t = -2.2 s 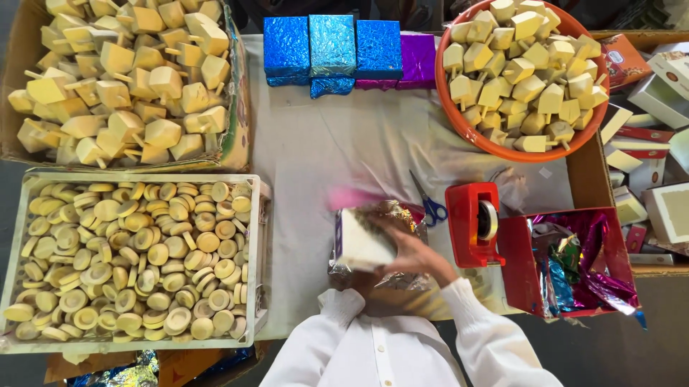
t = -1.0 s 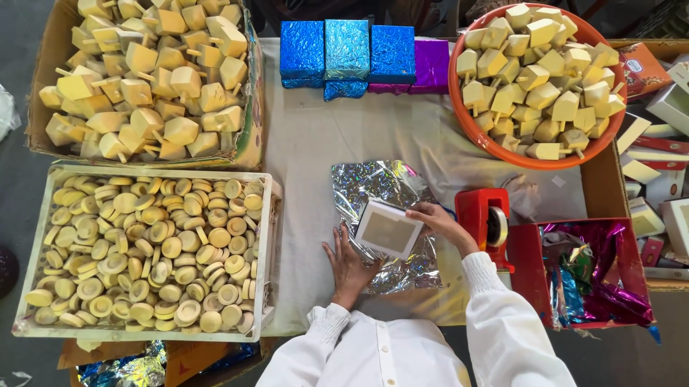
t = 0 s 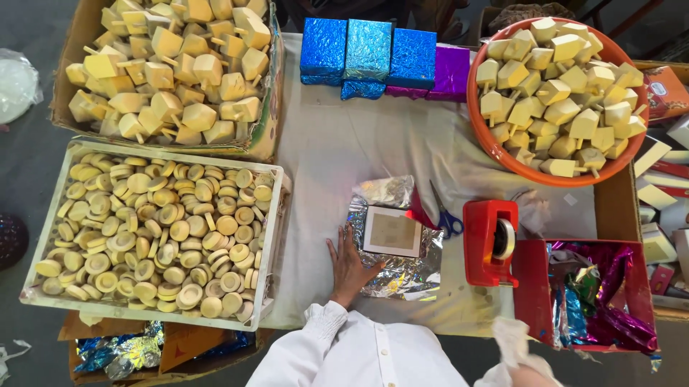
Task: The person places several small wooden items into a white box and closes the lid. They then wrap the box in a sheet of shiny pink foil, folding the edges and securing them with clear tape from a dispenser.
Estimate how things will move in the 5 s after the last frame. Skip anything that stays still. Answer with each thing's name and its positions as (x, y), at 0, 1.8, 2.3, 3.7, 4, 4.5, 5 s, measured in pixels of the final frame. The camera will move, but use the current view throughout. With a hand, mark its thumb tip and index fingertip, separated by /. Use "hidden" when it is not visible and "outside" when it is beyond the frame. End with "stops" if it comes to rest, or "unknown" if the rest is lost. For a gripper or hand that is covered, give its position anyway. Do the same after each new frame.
small white box with window lid: (393, 232) (393, 232) (393, 232) (384, 252) stops
left hand: (385, 265)/(346, 229) (383, 264)/(349, 230) (389, 269)/(352, 231) (385, 301)/(386, 292) (383, 296)/(388, 294) (397, 249)/(394, 245) (358, 252)/(356, 235)
right hand: (450, 310)/(457, 290) outside/(535, 386) (449, 334)/(467, 312) (404, 263)/(397, 245) (404, 263)/(396, 247) (399, 269)/(400, 244) (406, 249)/(405, 243)

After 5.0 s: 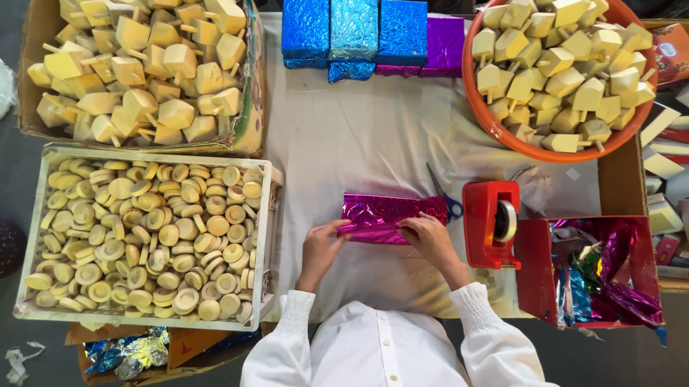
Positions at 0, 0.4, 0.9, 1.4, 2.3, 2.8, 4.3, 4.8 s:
shiny pink foil sheet with silver backing: (392, 218) (389, 218) (391, 238) (395, 236) (391, 230) (388, 229) (391, 221) (392, 221)
left hand: (351, 237)/(348, 219) (324, 213)/(321, 205) (345, 209)/(335, 201) (353, 211)/(343, 204) (390, 243)/(389, 211) (394, 269)/(393, 252) (388, 223)/(388, 216) (389, 222)/(391, 213)
right hand: (400, 231)/(399, 224) (392, 245)/(395, 229) (431, 246)/(445, 226) (424, 247)/(441, 227) (395, 243)/(401, 208) (397, 243)/(396, 220) (432, 264)/(432, 255) (429, 262)/(427, 255)

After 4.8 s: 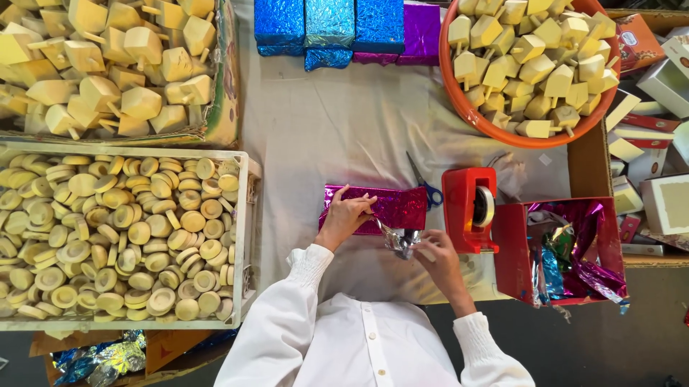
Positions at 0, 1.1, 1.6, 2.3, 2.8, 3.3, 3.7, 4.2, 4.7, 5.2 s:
left hand: (371, 217)/(373, 207) (370, 216)/(370, 209) (373, 219)/(375, 206) (371, 217)/(369, 214) (374, 215)/(372, 209) (370, 230)/(377, 216) (373, 228)/(375, 216) stops
right hand: (412, 255)/(410, 247) (379, 237)/(379, 217) (387, 224)/(383, 210) (383, 224)/(384, 211) (383, 217)/(384, 204) (383, 213)/(383, 202) (422, 217)/(433, 208) (424, 233)/(435, 222) (429, 232)/(440, 228) (424, 240)/(437, 226)

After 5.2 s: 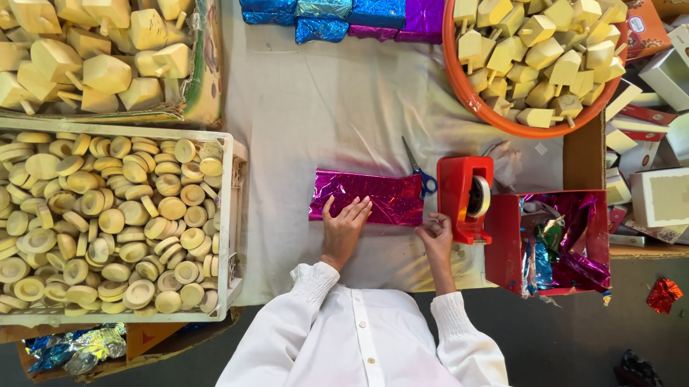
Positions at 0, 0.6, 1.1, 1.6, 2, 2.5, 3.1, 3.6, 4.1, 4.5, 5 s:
piece of clear tape: hidden hidden hidden hidden hidden (489, 218) (477, 245) (477, 245) (472, 251) (455, 256) (396, 227)
right hand: (416, 228)/(430, 214) (413, 223)/(427, 203) (481, 227)/(484, 227) (482, 227)/(481, 227) (484, 231)/(485, 231) (494, 230)/(494, 225) (482, 249)/(498, 252) (477, 246)/(488, 250) (463, 260)/(472, 265) (438, 272)/(446, 265) (393, 237)/(392, 223)

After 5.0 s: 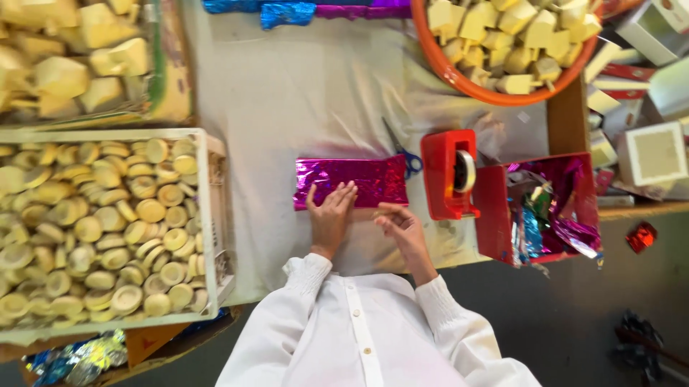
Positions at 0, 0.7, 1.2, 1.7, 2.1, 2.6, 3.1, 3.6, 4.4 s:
piece of clear tape: (382, 211) (363, 182) (359, 189) hidden hidden hidden hidden hidden hidden
left hand: (353, 199)/(354, 186) (354, 198)/(354, 186) (353, 196)/(354, 186) (355, 197)/(353, 192) (354, 199)/(351, 196) (351, 196)/(350, 197) (357, 197)/(352, 183) (356, 196)/(330, 164) (355, 197)/(329, 162)
right hand: (380, 221)/(378, 208) (364, 185)/(369, 173) (367, 199)/(366, 174) (361, 198)/(361, 182) (359, 198)/(360, 185) (359, 199)/(357, 179) (363, 188)/(366, 183) (362, 177)/(361, 171) (358, 180)/(355, 167)

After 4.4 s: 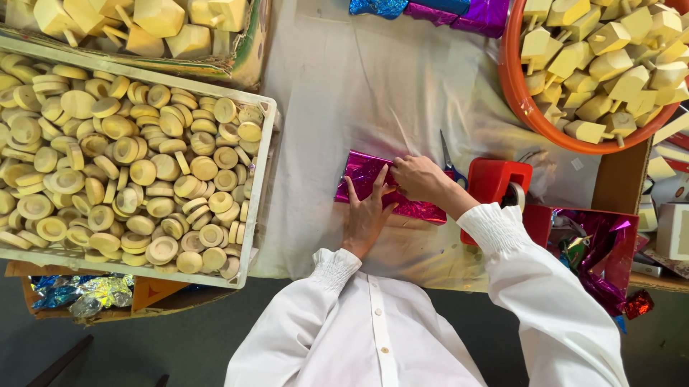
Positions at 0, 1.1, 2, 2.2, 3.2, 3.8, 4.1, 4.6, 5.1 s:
shiny pink foil sheet with silver backing: (392, 188) (394, 187) (406, 183) (404, 185) (403, 170) stops
left hand: (397, 205)/(383, 166) (397, 205)/(386, 168) (378, 177)/(391, 155) (387, 187)/(377, 163) (352, 241)/(345, 218) (394, 238)/(404, 218) (410, 239)/(410, 222) (405, 233)/(396, 229) (399, 223)/(393, 225)
right hand: (400, 189)/(400, 175) (401, 176)/(407, 163) (429, 183)/(429, 183) (432, 198)/(427, 193) (423, 239)/(434, 222) (408, 253)/(420, 235) (415, 235)/(430, 219) (415, 237)/(419, 220) (416, 232)/(412, 217)

